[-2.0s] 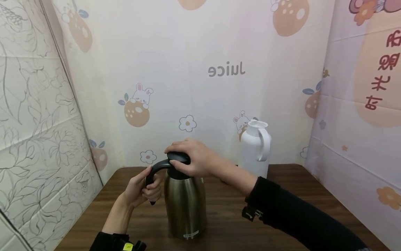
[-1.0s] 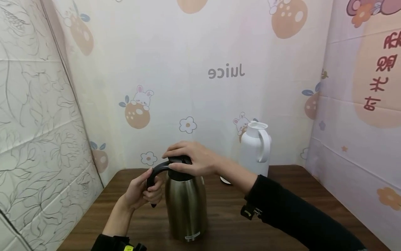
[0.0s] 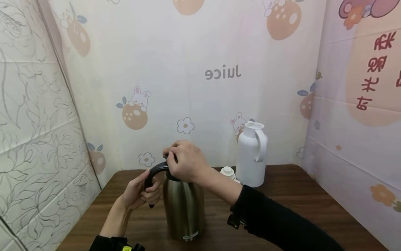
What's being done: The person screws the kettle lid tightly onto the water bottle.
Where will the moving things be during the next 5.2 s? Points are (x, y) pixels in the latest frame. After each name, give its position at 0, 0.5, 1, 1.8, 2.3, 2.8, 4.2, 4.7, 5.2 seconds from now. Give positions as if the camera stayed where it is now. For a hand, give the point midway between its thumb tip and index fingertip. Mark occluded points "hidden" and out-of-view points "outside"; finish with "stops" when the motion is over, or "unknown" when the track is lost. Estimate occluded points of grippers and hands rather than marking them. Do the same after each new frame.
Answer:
right hand: (171, 157) (170, 158) (169, 161) (169, 159) (171, 161) (170, 161) (171, 160) (178, 164) (182, 172)

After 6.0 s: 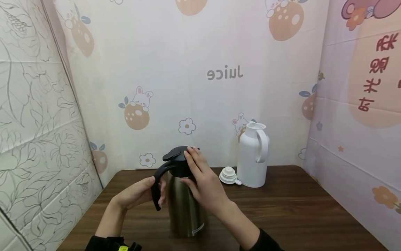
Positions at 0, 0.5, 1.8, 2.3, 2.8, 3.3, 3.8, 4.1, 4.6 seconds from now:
stainless steel thermos jug with black handle: (185, 199) (190, 190) (189, 187) (185, 182) (180, 174) (175, 166) (171, 161) (170, 159) (169, 156)
black thermos lid: (179, 153) (185, 146) (185, 147) (182, 142) (177, 137) (171, 133) (168, 130) stops
left hand: (164, 185) (181, 186) (185, 186) (182, 178) (176, 166) (171, 157) (167, 152) (164, 149) (163, 148)
right hand: (189, 167) (198, 158) (202, 180) (199, 175) (193, 168) (188, 161) (184, 157) (182, 155) (181, 153)

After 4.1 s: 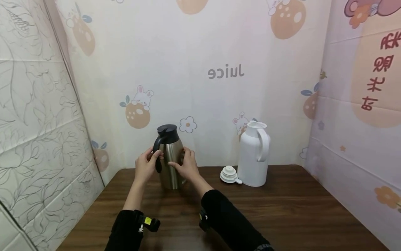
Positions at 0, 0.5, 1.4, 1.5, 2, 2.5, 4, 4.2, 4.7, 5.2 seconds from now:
white thermos lid: (229, 175) (229, 175) (229, 175) (229, 175) (229, 175) (229, 175) (226, 175) (226, 177) (231, 187) (231, 188)
left hand: (165, 150) (163, 148) (159, 150) (159, 151) (156, 156) (163, 154) (194, 166) stops
right hand: (182, 155) (181, 153) (182, 157) (182, 160) (194, 171) (205, 169) (229, 173) (229, 174) (232, 180) (235, 182)

